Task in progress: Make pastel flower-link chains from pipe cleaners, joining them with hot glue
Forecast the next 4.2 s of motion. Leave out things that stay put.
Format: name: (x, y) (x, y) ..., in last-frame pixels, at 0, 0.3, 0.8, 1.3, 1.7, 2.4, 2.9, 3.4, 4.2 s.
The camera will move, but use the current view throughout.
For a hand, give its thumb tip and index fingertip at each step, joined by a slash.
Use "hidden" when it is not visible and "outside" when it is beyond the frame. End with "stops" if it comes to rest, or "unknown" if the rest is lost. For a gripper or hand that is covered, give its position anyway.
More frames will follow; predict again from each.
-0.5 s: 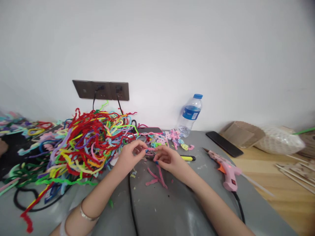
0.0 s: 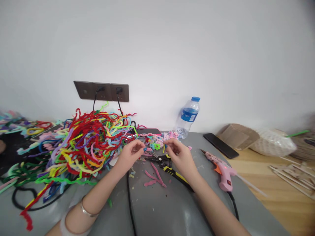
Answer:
pink hot glue gun: (222, 169) (222, 169) (223, 169) (220, 141) (178, 138) (178, 144) (172, 151) (173, 152) hidden
short pink pipe cleaner piece: (147, 147) (150, 151) (151, 153) (152, 151) (147, 146) (145, 141) stops
left hand: (145, 150)/(144, 150) (146, 153)/(146, 152) (146, 154)/(147, 154) (146, 151)/(148, 150) (142, 146)/(144, 145) (141, 143)/(141, 142) stops
right hand: (168, 146)/(164, 145) (198, 157)/(201, 160) (214, 178)/(226, 193) (216, 161)/(212, 158) (179, 141)/(181, 158) (176, 152)/(170, 160) (169, 160)/(171, 173) (168, 161)/(168, 167) unknown

